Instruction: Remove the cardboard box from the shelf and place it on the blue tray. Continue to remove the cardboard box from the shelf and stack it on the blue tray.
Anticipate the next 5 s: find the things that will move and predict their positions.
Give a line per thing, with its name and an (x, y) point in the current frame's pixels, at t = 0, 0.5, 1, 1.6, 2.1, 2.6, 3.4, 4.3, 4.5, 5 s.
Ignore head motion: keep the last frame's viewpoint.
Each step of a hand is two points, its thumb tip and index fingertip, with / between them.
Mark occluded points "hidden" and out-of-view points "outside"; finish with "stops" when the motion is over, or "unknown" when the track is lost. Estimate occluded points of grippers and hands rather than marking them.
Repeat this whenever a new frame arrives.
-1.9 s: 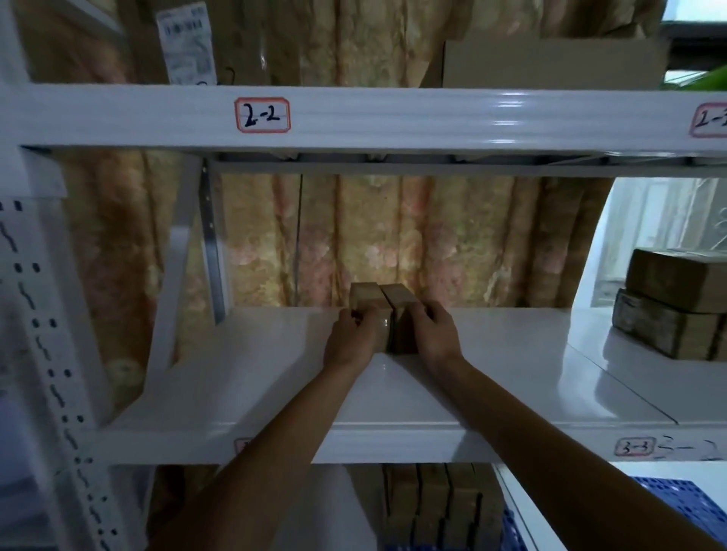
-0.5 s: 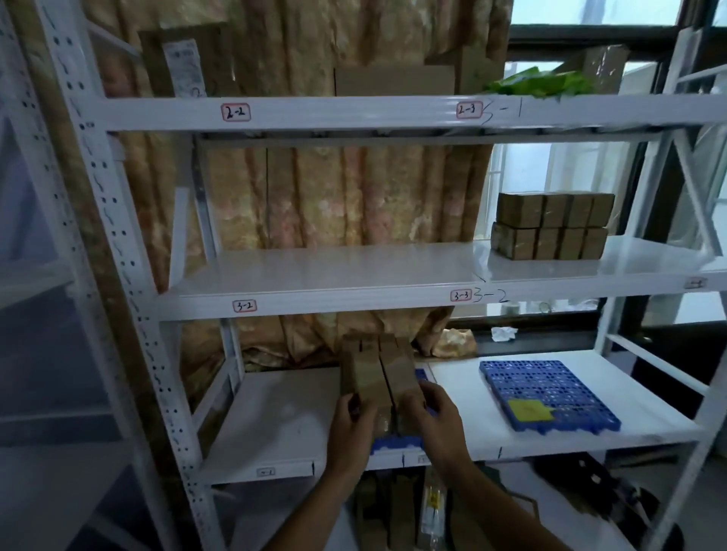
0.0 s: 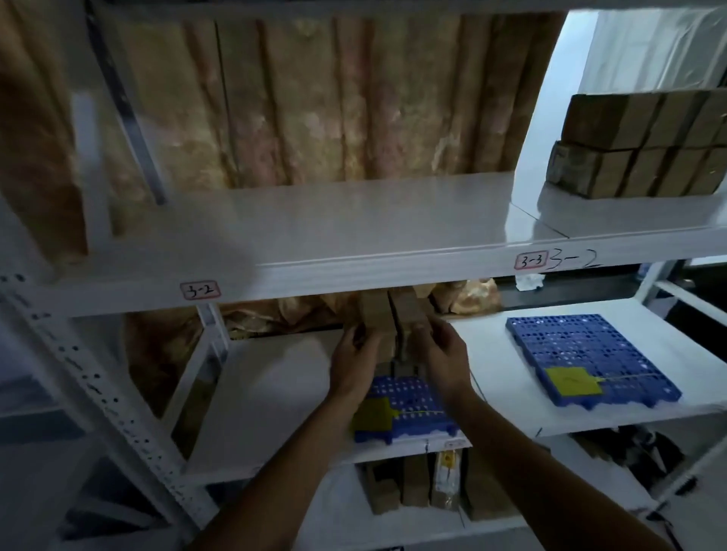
pair of small cardboard boxes: (393, 326) (394, 319) (399, 306) (399, 300) stops
pair of small cardboard boxes: (625, 120) (625, 120) (625, 120) (625, 120) (625, 120) (625, 120) (635, 119) (646, 114) (668, 105) outside
left hand: (380, 326)/(376, 320) (381, 296)/(372, 288) (370, 301)/(361, 303) (582, 291)/(589, 315) outside (644, 100)/(615, 121) (668, 113)/(634, 109) (655, 116)/(631, 100) (684, 104)/(660, 102) outside
right hand: (418, 326)/(415, 318) (411, 297)/(412, 293) (440, 301)/(439, 297) (630, 308)/(590, 329) outside outside (707, 126)/(701, 125) (719, 89)/(714, 94) outside/(717, 91) outside

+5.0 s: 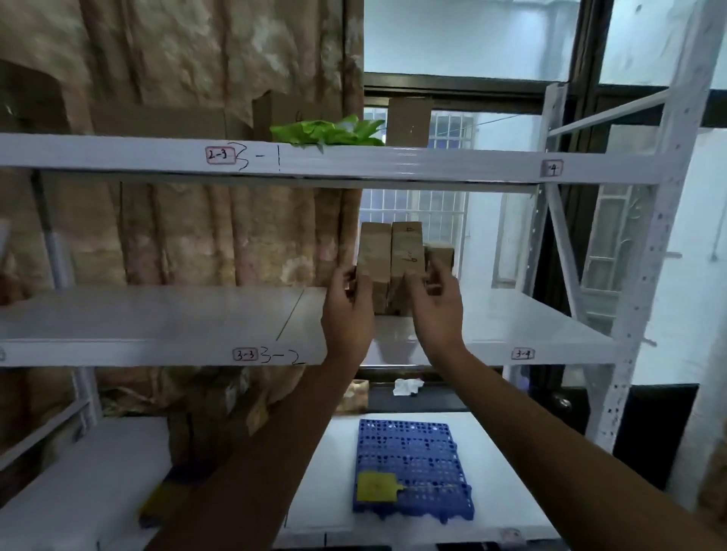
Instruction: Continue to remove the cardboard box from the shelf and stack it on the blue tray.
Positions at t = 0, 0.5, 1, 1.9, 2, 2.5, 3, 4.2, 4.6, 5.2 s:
pair of small cardboard boxes: (391, 261) (434, 433) (410, 468) (381, 432) (381, 426) (381, 432) stops
left hand: (363, 270)/(362, 268) (407, 462)/(400, 445) (388, 483)/(388, 475) (367, 427)/(364, 432) (368, 429)/(362, 433) (376, 393)/(373, 393) (380, 328)/(396, 339) (361, 280)/(359, 274) (357, 280)/(349, 274) (357, 280)/(353, 288)
right hand: (413, 272)/(424, 255) (467, 452)/(470, 432) (433, 482)/(433, 469) (395, 427)/(398, 427) (397, 427)/(402, 427) (411, 404)/(416, 399) (412, 342)/(406, 348) (376, 285)/(392, 280) (377, 279)/(383, 281) (387, 284)/(380, 294)

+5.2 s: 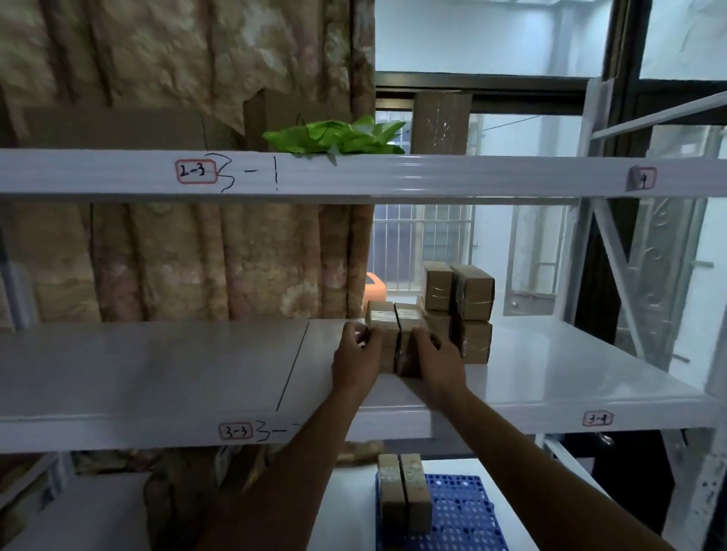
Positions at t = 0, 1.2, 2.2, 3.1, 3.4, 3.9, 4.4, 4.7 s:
pair of small cardboard boxes: (395, 336) outside (405, 479) (409, 471) stops
left hand: (377, 325)/(372, 333) outside (391, 460)/(383, 460) (437, 429)/(454, 447) (428, 366)/(441, 365) (433, 293)/(414, 277) (432, 295)/(431, 283) (437, 295)/(432, 283)
right hand: (416, 329)/(406, 341) outside (422, 463)/(430, 464) (495, 448)/(472, 450) (499, 376)/(493, 362) (479, 294)/(496, 283) (474, 288)/(478, 276) (478, 291)/(485, 277)

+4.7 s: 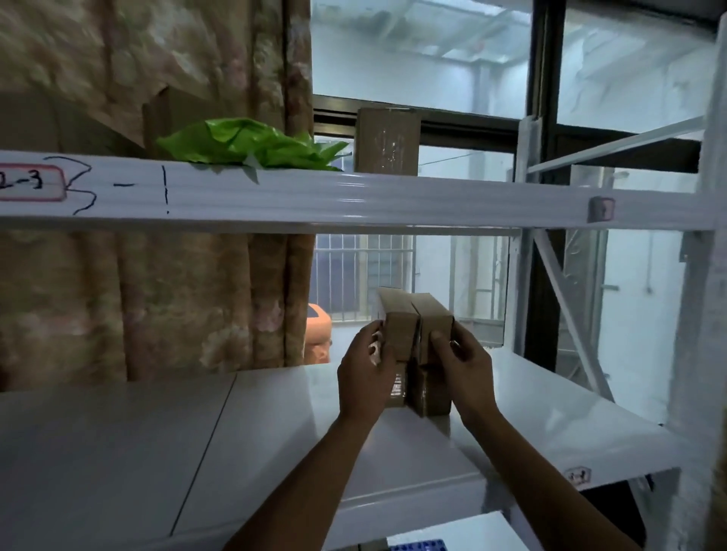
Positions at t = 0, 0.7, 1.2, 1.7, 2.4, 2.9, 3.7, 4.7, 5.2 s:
pair of small cardboard boxes: (416, 325) (557, 494) outside outside outside outside stops
pair of small cardboard boxes: (418, 389) (418, 389) (418, 389) (418, 389) (418, 389) (418, 389) (418, 389) (408, 366) (422, 377)
left hand: (391, 340)/(384, 325) (535, 541)/(509, 505) outside outside outside outside outside/(506, 534) (410, 365)/(400, 351) (422, 388)/(414, 370)
right hand: (437, 333)/(443, 315) (606, 515)/(593, 455) outside outside outside outside outside/(536, 540) (415, 368)/(423, 347) (427, 393)/(436, 364)

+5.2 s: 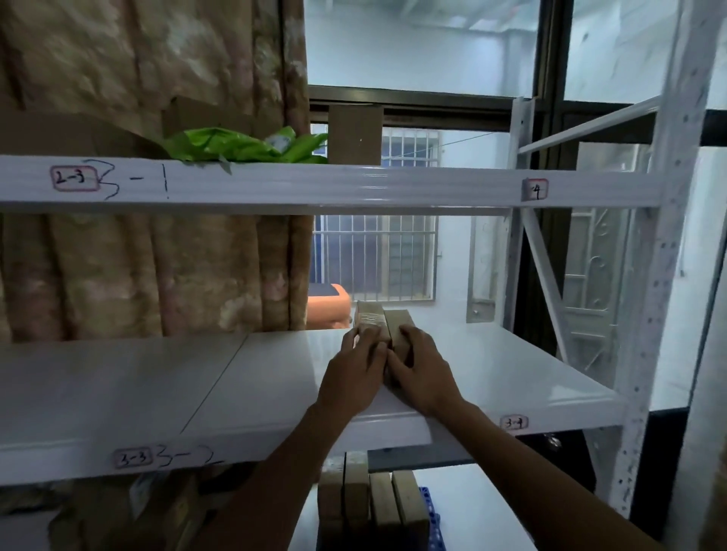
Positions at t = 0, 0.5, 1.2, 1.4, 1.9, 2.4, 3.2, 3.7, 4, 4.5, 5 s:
pair of small cardboard boxes: (384, 334) (429, 442) (424, 540) (415, 503) (402, 490) (401, 481) stops
left hand: (382, 343)/(381, 329) (430, 491)/(420, 441) outside/(401, 545) (414, 539)/(400, 510) (401, 521)/(378, 493) (300, 506)/(306, 493) (326, 479)/(340, 479) (352, 511)/(331, 473) (350, 513)/(330, 474) (312, 487)/(321, 483) (315, 495)/(325, 492)
right hand: (387, 348)/(402, 327) (439, 490)/(455, 435) outside/(443, 538) (426, 547)/(432, 500) (407, 507)/(422, 468) (435, 482)/(445, 476) (431, 466)/(409, 480) (397, 509)/(418, 460) (396, 506)/(422, 457) (439, 474)/(424, 481) (432, 489)/(420, 496)

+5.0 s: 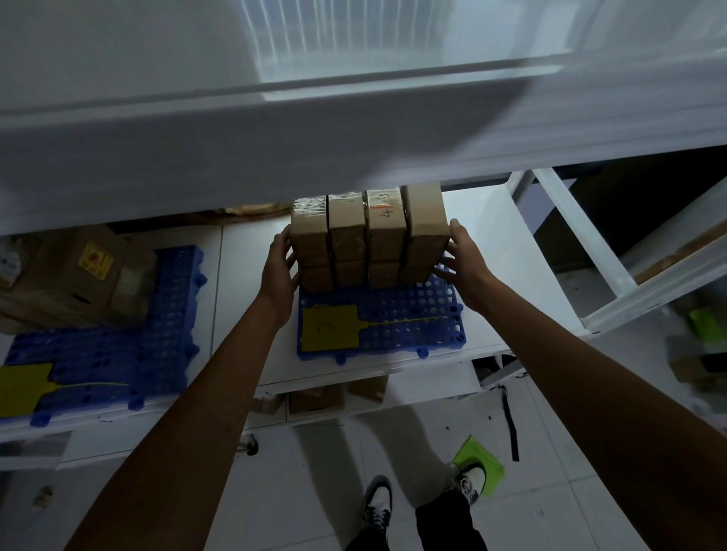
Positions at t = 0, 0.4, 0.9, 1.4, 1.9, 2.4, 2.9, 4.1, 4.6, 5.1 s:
left hand: (284, 236)/(300, 230) (289, 251)/(303, 245) (287, 275)/(308, 280) (288, 271)/(304, 275) (286, 267)/(310, 269) (290, 325)/(301, 319) (147, 400)/(162, 388) outside outside outside
right hand: (449, 224)/(429, 231) (458, 231)/(433, 241) (451, 254)/(438, 273) (450, 259)/(439, 277) (440, 272)/(442, 264) (459, 347)/(463, 332) (392, 379)/(392, 374) (40, 272)/(57, 259) outside (78, 241)/(118, 231)

